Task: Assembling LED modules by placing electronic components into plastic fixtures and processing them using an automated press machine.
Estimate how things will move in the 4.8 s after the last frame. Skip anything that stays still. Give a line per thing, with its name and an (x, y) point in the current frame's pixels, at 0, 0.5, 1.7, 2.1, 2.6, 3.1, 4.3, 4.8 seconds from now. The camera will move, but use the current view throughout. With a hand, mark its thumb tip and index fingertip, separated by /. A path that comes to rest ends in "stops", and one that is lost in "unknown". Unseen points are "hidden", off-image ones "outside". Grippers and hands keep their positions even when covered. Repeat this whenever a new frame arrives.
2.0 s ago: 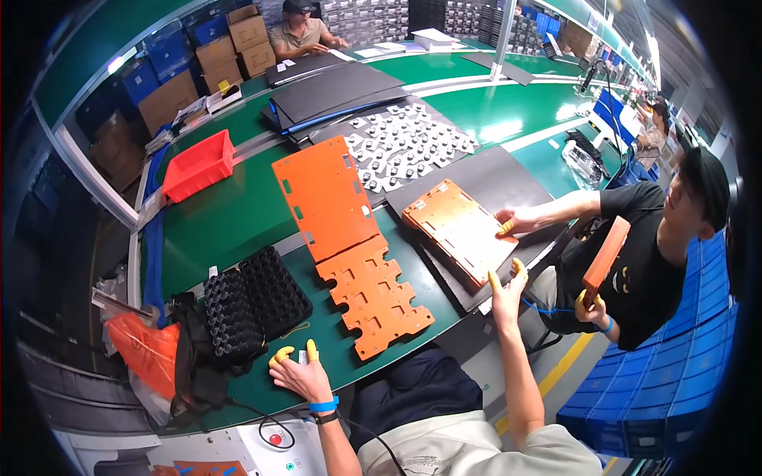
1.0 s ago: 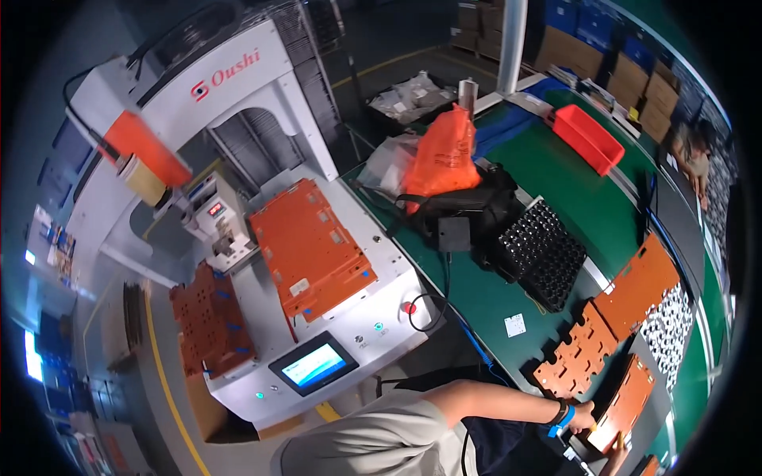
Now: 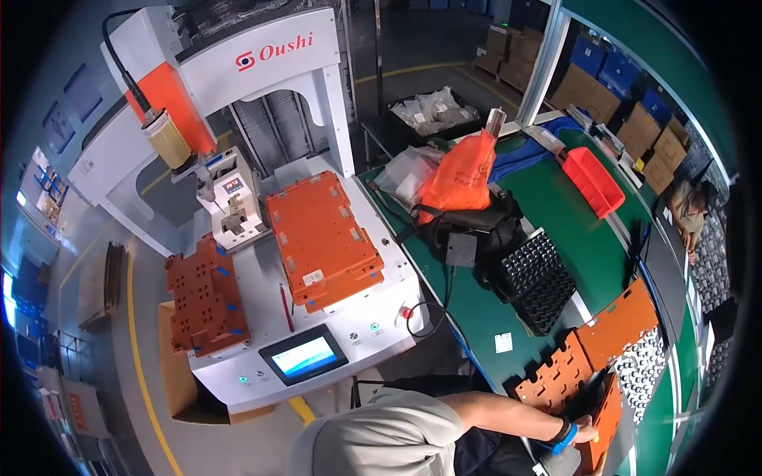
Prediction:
closed orange plastic fixture: (602, 424) (653, 369) (192, 310) (188, 296) (178, 293) stops
left hand: (593, 437)/(586, 431) (617, 416)/(618, 398) (187, 355)/(189, 344) (182, 332)/(166, 333) (191, 325)/(176, 332) (197, 317)/(171, 330) (267, 365)/(246, 372) (270, 370)/(246, 374)
right hand: (615, 454)/(613, 445) (639, 434)/(639, 419) (229, 334)/(224, 332) (218, 325)/(214, 321) (203, 322)/(201, 321) (219, 311)/(216, 307) (366, 282)/(351, 284) (339, 263)/(331, 273)

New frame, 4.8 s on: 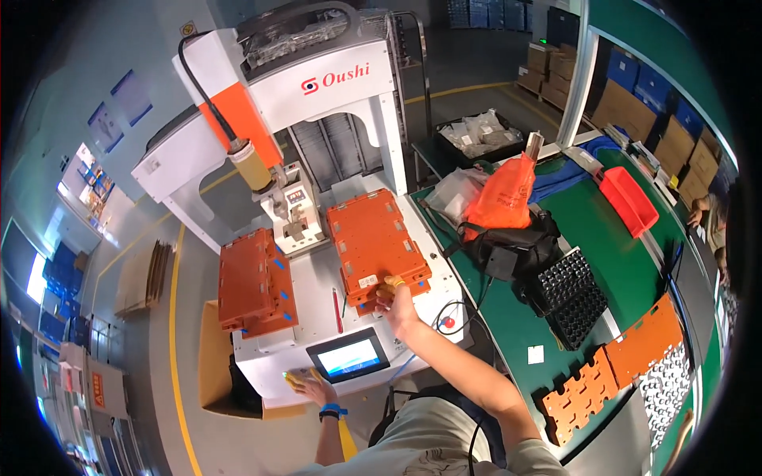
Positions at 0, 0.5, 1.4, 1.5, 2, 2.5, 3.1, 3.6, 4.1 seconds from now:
closed orange plastic fixture with white label: (376, 243) (373, 233) (375, 237) (381, 235) (544, 314) (617, 452) (620, 459) (612, 462) (613, 459)
left hand: (311, 370)/(287, 372) (411, 366)/(409, 358) (443, 394)/(444, 391) (446, 400)/(451, 395) (464, 417)/(460, 400) (542, 387)/(530, 379) (542, 372)/(532, 375) (530, 379)/(521, 384) (529, 379)/(520, 386)
right hand: (389, 272)/(381, 280) (377, 241)/(377, 260) (385, 242)/(377, 234) (385, 239)/(379, 231) (536, 368)/(540, 347) outside outside/(602, 475) outside outside

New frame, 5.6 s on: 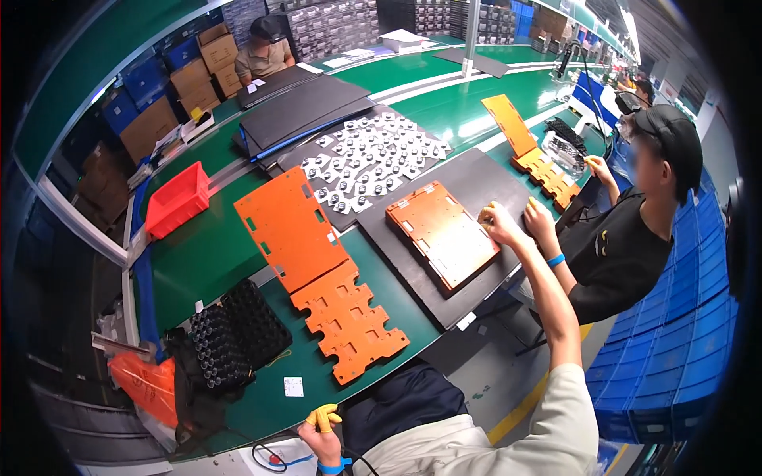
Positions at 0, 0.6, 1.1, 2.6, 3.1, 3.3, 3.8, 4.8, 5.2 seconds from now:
closed orange plastic fixture with white label: (442, 234) (442, 234) (442, 234) (442, 234) (441, 234) (439, 236) (433, 240) (405, 253) (400, 265)
small stack of white LED boards: (487, 219) (501, 206) (329, 378) (285, 381) stops
left hand: (320, 408)/(331, 408) (312, 398)/(322, 397) (305, 365)/(336, 351) (331, 410)/(330, 388) (406, 310)/(414, 297) (405, 287)/(409, 282) (422, 263)/(430, 261) (386, 287)/(392, 278) (372, 310)/(378, 293)
right hand: (481, 225)/(480, 221) (500, 200)/(502, 197) (332, 375)/(327, 364) (477, 246)/(501, 228) (469, 238)/(483, 243) (469, 240)/(481, 245) (460, 240)/(460, 251) (460, 323)/(462, 319) (443, 329)/(431, 332)

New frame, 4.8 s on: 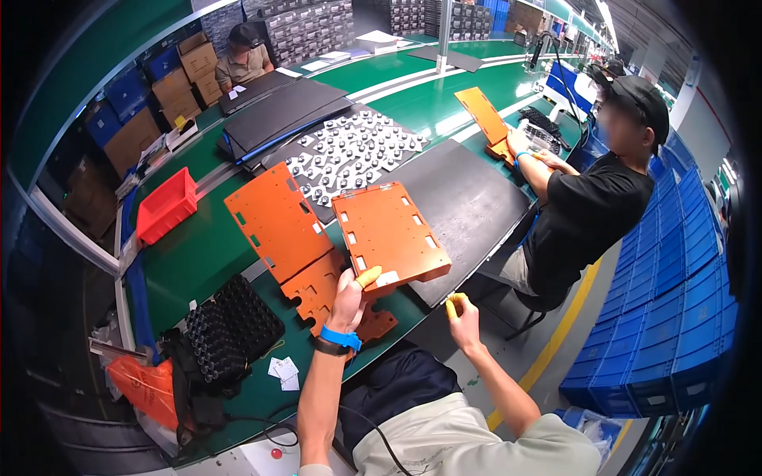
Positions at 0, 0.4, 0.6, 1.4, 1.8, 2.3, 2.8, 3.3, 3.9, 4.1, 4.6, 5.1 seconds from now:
closed orange plastic fixture with white label: (389, 236) (385, 247) (366, 253) (340, 267) (339, 269) (346, 274) (339, 276) (337, 289) (319, 311) (323, 315) (309, 274) (321, 253)
black foam sheet: (450, 217) (450, 217) (448, 217) (441, 216) (442, 218) (439, 219) (449, 211) (451, 208) (387, 99) (331, 85) (300, 96) (291, 113)
left hand: (373, 268)/(379, 259) (361, 287)/(366, 273) (344, 298)/(347, 282) (323, 308)/(325, 291) (323, 311)/(326, 295) (331, 312)/(333, 296) (325, 320)/(326, 306) (326, 338)/(323, 319) (323, 383)/(313, 362) (332, 384)/(320, 366) (327, 362)/(307, 350) (299, 333)/(299, 314)
right hand: (448, 303)/(450, 299) (431, 309)/(420, 314) (434, 305)/(421, 308) (436, 301)/(423, 304) (438, 306)/(425, 309) (434, 299)/(427, 308) (445, 279)/(442, 291) (477, 274)/(463, 278) (402, 168)/(386, 168) (335, 121)/(325, 123) (272, 120)/(264, 125) (337, 169)/(336, 192)

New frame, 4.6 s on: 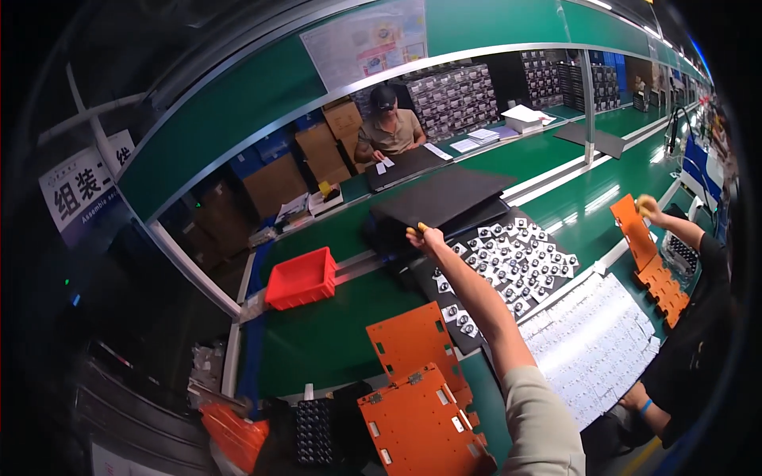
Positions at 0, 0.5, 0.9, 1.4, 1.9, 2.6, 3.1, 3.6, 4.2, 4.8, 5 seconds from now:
closed orange plastic fixture with white label: (424, 431) (442, 411) (521, 416) (590, 416) (605, 397) (682, 324) (705, 335) hidden hidden hidden hidden
black foam sheet: (443, 196) (432, 213) stops
white square LED board: outside outside outside outside outside outside outside outside outside (374, 468) (372, 475)
left hand: outside (397, 464)/(403, 445) (488, 451)/(496, 431) (474, 467)/(490, 453) (441, 453)/(443, 465) (442, 463)/(456, 455) outside outside/(362, 458) (379, 475)/(367, 465) outside/(364, 473) outside
right hand: (413, 225)/(405, 229) (476, 313)/(471, 335) (547, 449)/(533, 422) (599, 443)/(604, 416) (618, 425)/(621, 403) (670, 360)/(662, 338) (556, 449)/(544, 439) (549, 443)/(544, 438) (551, 450)/(547, 441) (385, 474)/(378, 465) (384, 464)/(382, 456)

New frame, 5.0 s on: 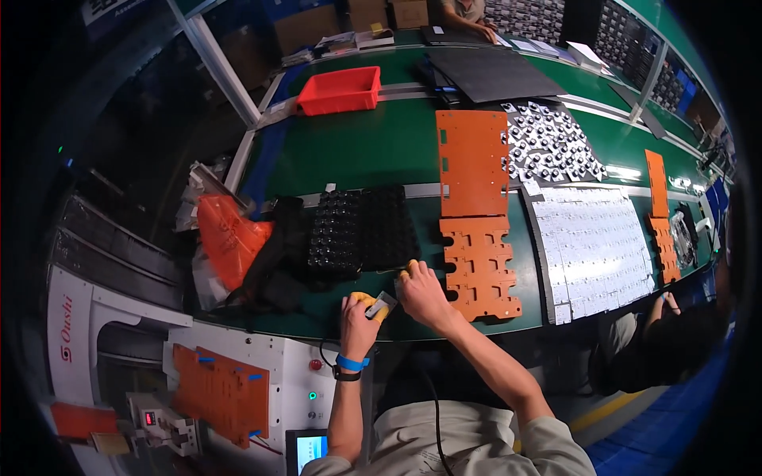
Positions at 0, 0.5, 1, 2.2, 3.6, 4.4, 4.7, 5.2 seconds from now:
small stack of white LED boards: (377, 307) (383, 303) (385, 302) (481, 309) (503, 312) stops
white square LED board: hidden hidden hidden (563, 310) (549, 307) (498, 309) stops
left hand: (381, 309)/(374, 302) (379, 310)/(373, 293) (378, 306)/(374, 287) (479, 292)/(490, 292) (505, 290)/(514, 296) (498, 281)/(507, 294) (504, 289)/(513, 299) (493, 284)/(514, 293)
right hand: (405, 288)/(405, 278) (409, 288)/(408, 275) (420, 284)/(416, 275) (558, 330)/(559, 312) (545, 320)/(553, 306) (573, 332)/(576, 306) (574, 324)/(572, 306) (536, 315)/(538, 302)

